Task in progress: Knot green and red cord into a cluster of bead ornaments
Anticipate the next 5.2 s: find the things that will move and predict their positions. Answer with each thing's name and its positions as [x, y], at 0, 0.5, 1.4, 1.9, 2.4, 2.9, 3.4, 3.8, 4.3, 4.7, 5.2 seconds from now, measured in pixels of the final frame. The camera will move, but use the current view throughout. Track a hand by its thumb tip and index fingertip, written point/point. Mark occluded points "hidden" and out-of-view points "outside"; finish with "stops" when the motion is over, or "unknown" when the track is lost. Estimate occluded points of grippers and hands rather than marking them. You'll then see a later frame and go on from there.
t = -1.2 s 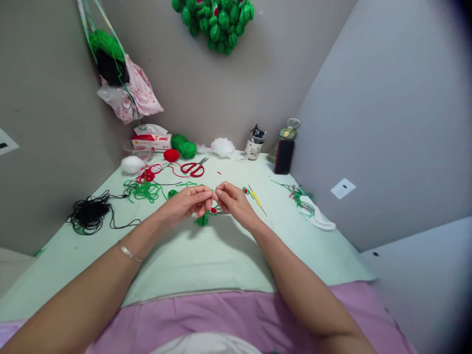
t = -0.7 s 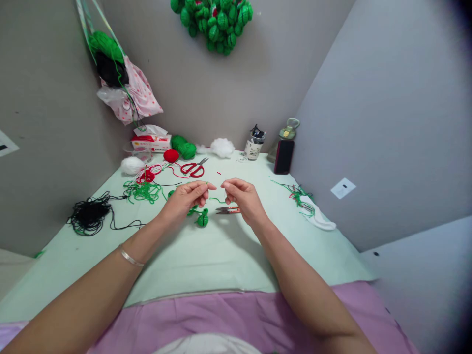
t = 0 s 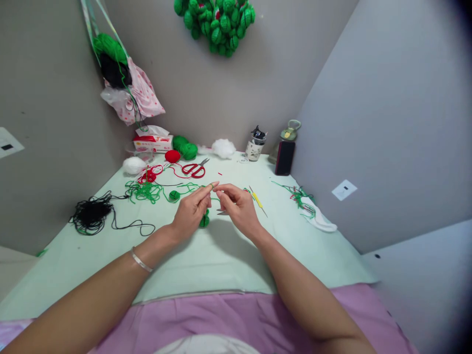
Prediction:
small red and green crocheted piece with yarn tail: [246, 191] [246, 191] [246, 191] [246, 191] [246, 191] [246, 191] [246, 191] [246, 191] [236, 192] [228, 193] [218, 194]
left hand: [210, 196]/[218, 183] [210, 196]/[218, 182] [210, 197]/[220, 184] [210, 197]/[220, 184] [213, 198]/[218, 184] [211, 200]/[220, 189] [208, 201]/[220, 190] [207, 203]/[219, 193] [210, 197]/[214, 197] [212, 196]/[213, 199] [215, 189]/[215, 192]
right hand: [219, 193]/[212, 193] [218, 193]/[213, 193] [218, 193]/[215, 195] [220, 194]/[215, 196] [220, 193]/[217, 197] [219, 195]/[215, 197] [218, 196]/[215, 199] [218, 197]/[215, 201] [228, 187]/[228, 190] [228, 186]/[227, 190] [224, 186]/[224, 190]

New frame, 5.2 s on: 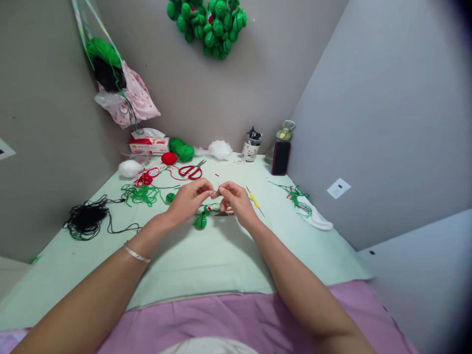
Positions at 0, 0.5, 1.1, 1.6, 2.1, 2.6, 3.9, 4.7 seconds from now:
small red and green crocheted piece with yarn tail: [215, 196] [208, 208] stops
left hand: [212, 191]/[211, 194] [212, 189]/[214, 195] [211, 195]/[214, 195] [216, 199]/[222, 203] [211, 193]/[216, 192] [207, 198]/[217, 183] stops
right hand: [220, 187]/[220, 192] [215, 191]/[218, 195] [216, 190]/[217, 192] [219, 195]/[217, 197] [218, 190]/[212, 191] [217, 193]/[212, 198] stops

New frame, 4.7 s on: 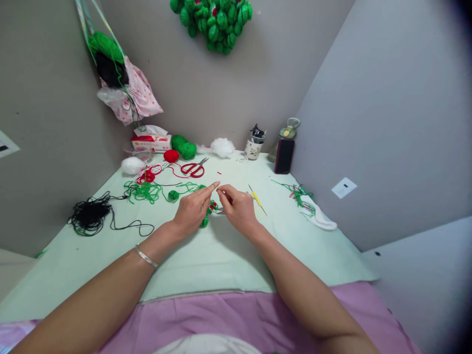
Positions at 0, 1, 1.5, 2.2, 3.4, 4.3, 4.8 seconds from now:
green crocheted bead cluster: [204, 219] [204, 219] [204, 219] [204, 219] [204, 219] [202, 216] [211, 210]
small red and green crocheted piece with yarn tail: [213, 206] [213, 206] [214, 204] [213, 206] [214, 204] [237, 196] [219, 205]
thin metal needle: hidden hidden hidden hidden [220, 187] [255, 168] [251, 169]
left hand: [209, 196]/[219, 183] [211, 196]/[220, 185] [210, 196]/[220, 185] [210, 190]/[210, 190] [204, 188]/[198, 187] [206, 213]/[209, 211] [214, 190]/[211, 186]
right hand: [221, 192]/[217, 195] [219, 194]/[215, 197] [220, 193]/[217, 198] [217, 194]/[215, 198] [223, 187]/[223, 191] [256, 168]/[258, 169] [229, 181]/[230, 181]

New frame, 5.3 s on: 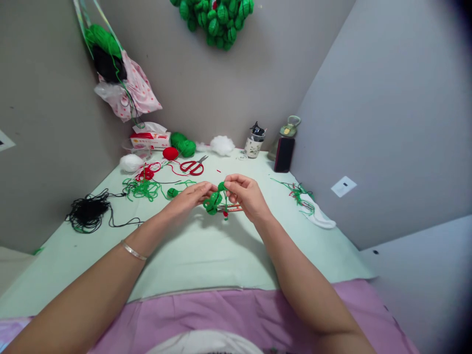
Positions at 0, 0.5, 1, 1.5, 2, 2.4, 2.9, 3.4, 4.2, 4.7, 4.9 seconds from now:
green crocheted bead cluster: [213, 202] [223, 195] [207, 190] [209, 193] [210, 193] [211, 194] [210, 194] [210, 195] [210, 196] [212, 211] [214, 217]
small red and green crocheted piece with yarn tail: [226, 214] [232, 196] [226, 197] [219, 200] [214, 206] [210, 212] [210, 210] [210, 209] [214, 214] [208, 229] [207, 225]
thin metal needle: [246, 169] [242, 170] [233, 170] [219, 181] [217, 183] [216, 183] [216, 184] [216, 184] [216, 187] hidden hidden
left hand: [214, 184]/[219, 192] [220, 204]/[225, 201] [211, 185]/[216, 184] [214, 186]/[217, 182] [214, 189]/[218, 183] [215, 190]/[218, 184] [216, 190]/[218, 185] [216, 191]/[218, 185] [215, 191]/[215, 186] [218, 206]/[217, 199] [218, 209]/[219, 202]
right hand: [224, 183]/[225, 184] [241, 171]/[242, 173] [232, 177]/[231, 179] [223, 183]/[223, 184] [222, 184]/[220, 185] [221, 185]/[218, 185] [221, 186]/[218, 186] [220, 186]/[218, 188] [219, 188]/[220, 191] [221, 183]/[216, 177] [212, 192]/[208, 188]

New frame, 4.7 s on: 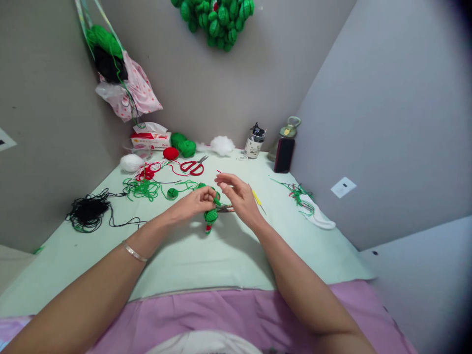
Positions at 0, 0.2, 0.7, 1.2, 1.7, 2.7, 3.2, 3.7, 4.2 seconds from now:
green crocheted bead cluster: [212, 211] [214, 218] [212, 209] [215, 214] [214, 218] [209, 216] [205, 203] [209, 200] [211, 200]
small red and green crocheted piece with yarn tail: [208, 229] [207, 225] [205, 214] [207, 218] hidden hidden hidden hidden [212, 191]
thin metal needle: hidden hidden hidden hidden hidden hidden [243, 163] [234, 169] [224, 175]
left hand: [217, 206]/[217, 200] [218, 209]/[218, 202] [214, 198]/[208, 194] [218, 206]/[215, 201] [222, 204]/[220, 210] [219, 203]/[217, 209] [214, 195]/[213, 191] [212, 197]/[212, 190] [213, 193]/[212, 187]
right hand: [221, 184]/[216, 177] [212, 193]/[208, 188] [214, 194]/[210, 193] [215, 192]/[218, 196] [235, 175]/[235, 178] [240, 172]/[242, 178] [242, 172]/[244, 165] [258, 163]/[262, 161] [227, 181]/[226, 181]

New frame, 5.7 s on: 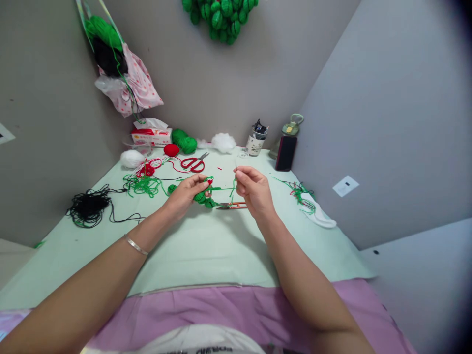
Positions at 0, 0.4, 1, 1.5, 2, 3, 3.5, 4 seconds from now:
small red and green crocheted piece with yarn tail: [209, 182] [217, 189] [211, 182] [211, 182] [212, 183] [212, 187] [212, 180] [212, 180]
thin metal needle: [236, 165] [255, 158] [219, 186] [218, 188] [216, 188] [216, 187] [216, 183] [216, 183]
left hand: [214, 182]/[210, 183] [219, 190]/[217, 191] [213, 182]/[212, 179] [214, 182]/[213, 182] [213, 182]/[210, 186] [214, 190]/[213, 189] [215, 182]/[211, 180] [214, 184]/[211, 181]
right hand: [236, 173]/[235, 171] [254, 164]/[255, 161] [223, 187]/[223, 189] [224, 190]/[221, 193] [220, 189]/[218, 191] [225, 187]/[216, 190] [219, 188]/[218, 189] [221, 186]/[217, 187]

